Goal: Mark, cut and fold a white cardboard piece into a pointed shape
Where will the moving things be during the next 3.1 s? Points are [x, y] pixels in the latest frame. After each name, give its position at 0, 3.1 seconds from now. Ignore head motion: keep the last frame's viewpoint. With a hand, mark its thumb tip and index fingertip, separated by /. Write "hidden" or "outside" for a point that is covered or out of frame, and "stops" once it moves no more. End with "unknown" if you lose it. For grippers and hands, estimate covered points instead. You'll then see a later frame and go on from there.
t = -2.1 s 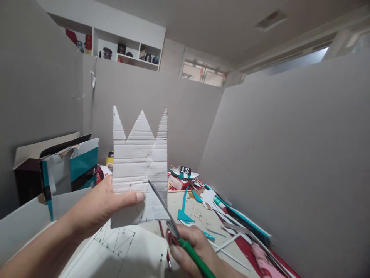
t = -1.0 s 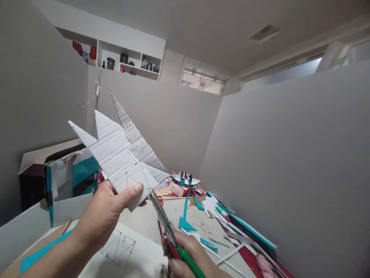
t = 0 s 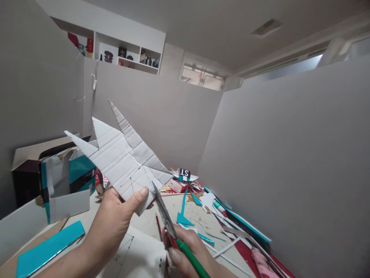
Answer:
left hand: [149, 186]/[151, 180] [142, 180]/[133, 165]
right hand: [170, 253]/[172, 253] [167, 257]/[176, 262]

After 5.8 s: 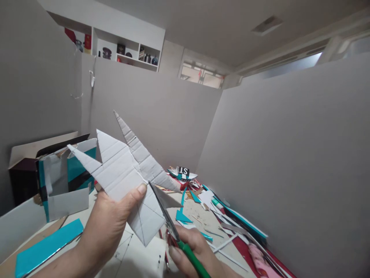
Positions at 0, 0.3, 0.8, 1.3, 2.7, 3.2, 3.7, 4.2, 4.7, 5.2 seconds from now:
white pointed cardboard piece: [127, 176] [128, 176] [131, 178] [136, 184] [157, 208] [134, 176] [147, 187] [137, 162] [117, 125] [135, 138]
scissors with green and red handles: [175, 236] [175, 235] [176, 236] [176, 237] hidden [207, 187] [216, 220] [222, 225] [173, 234] [172, 238]
left hand: [147, 184]/[133, 166] [144, 182]/[134, 165] [148, 182]/[146, 168] [148, 186]/[150, 178] [170, 209]/[171, 189] [146, 180]/[142, 170] [164, 198]/[166, 190] [163, 200]/[162, 207] [136, 172]/[132, 178] [147, 184]/[143, 186]
right hand: [168, 252]/[173, 257] [167, 252]/[171, 256] [169, 257]/[170, 253] [169, 255]/[174, 249] unknown

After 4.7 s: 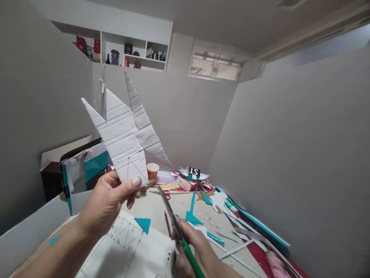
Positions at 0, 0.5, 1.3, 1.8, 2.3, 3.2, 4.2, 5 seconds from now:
white pointed cardboard piece: [125, 135] [142, 146] [148, 151] [148, 150] [148, 151] [149, 153] [144, 155] [152, 161]
left hand: [143, 178]/[140, 183] [153, 189]/[150, 190] [159, 192]/[154, 194] [158, 193]/[154, 196] [158, 192]/[155, 194] [157, 193]/[154, 194] [151, 181]/[154, 174] [158, 188]/[162, 181]
right hand: [173, 257]/[174, 242] [178, 268]/[170, 248] [178, 258]/[178, 253] [177, 257]/[178, 254] [179, 258]/[179, 254] [177, 254]/[178, 255] [175, 256]/[180, 259] [175, 257]/[178, 258]

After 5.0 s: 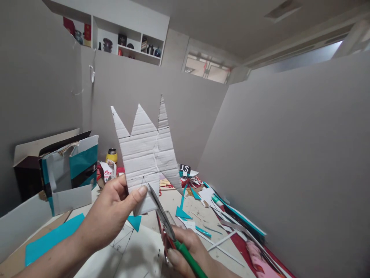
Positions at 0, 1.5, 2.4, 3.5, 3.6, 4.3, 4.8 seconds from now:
white pointed cardboard piece: [145, 156] [147, 159] [150, 162] [150, 163] [149, 163] [153, 158] [148, 160]
left hand: [151, 184]/[155, 177] [148, 183]/[152, 172] [152, 186]/[157, 177] [151, 188]/[158, 182] [150, 187]/[156, 183] [152, 210]/[144, 222] [152, 211]/[145, 221]
right hand: [167, 255]/[169, 255] [167, 252]/[173, 256] [167, 256]/[173, 257] [168, 255]/[173, 258] [168, 255]/[173, 257] [172, 251]/[174, 250] [172, 252]/[179, 253]

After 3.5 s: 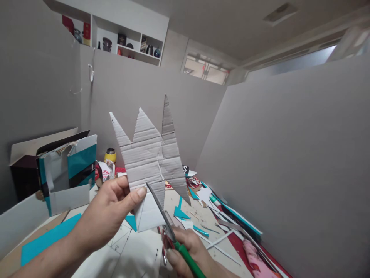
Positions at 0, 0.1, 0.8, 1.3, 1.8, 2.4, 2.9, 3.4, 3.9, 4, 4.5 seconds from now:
white pointed cardboard piece: [149, 163] [148, 163] [152, 158] [147, 160] [140, 156] [103, 149] [105, 150] [110, 150] stops
scissors with green and red handles: [172, 237] [172, 237] [175, 232] [173, 232] [173, 234] [169, 230] stops
left hand: [150, 188]/[157, 182] [149, 187]/[155, 183] [150, 210]/[143, 222] [150, 211]/[144, 221] [147, 204]/[145, 213] [141, 180]/[142, 189] [144, 185]/[144, 199] stops
right hand: [166, 255]/[171, 258] [166, 255]/[171, 257] [170, 250]/[173, 250] [170, 251]/[177, 252] [172, 261]/[164, 247] [165, 258]/[165, 250] [167, 257]/[165, 250] [164, 257]/[165, 251] [163, 255]/[165, 250] stops

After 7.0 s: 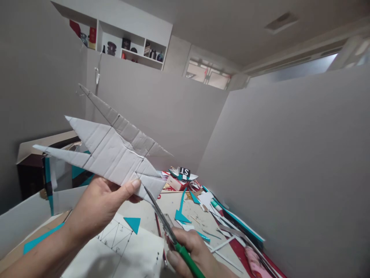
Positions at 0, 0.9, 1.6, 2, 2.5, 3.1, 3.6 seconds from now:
white pointed cardboard piece: [115, 156] [123, 155] [127, 158] [132, 162] [132, 162] [133, 164] [136, 164]
left hand: [144, 179]/[144, 195] [140, 178]/[140, 195] [145, 182]/[144, 202] [152, 187]/[146, 208] [152, 189]/[147, 210] [154, 190]/[150, 213] [151, 191]/[157, 194]
right hand: [166, 258]/[174, 259] [168, 261]/[172, 259] [171, 256]/[175, 261] [170, 262]/[172, 259] [170, 258]/[176, 261] [171, 258]/[171, 259] [172, 262]/[170, 258]

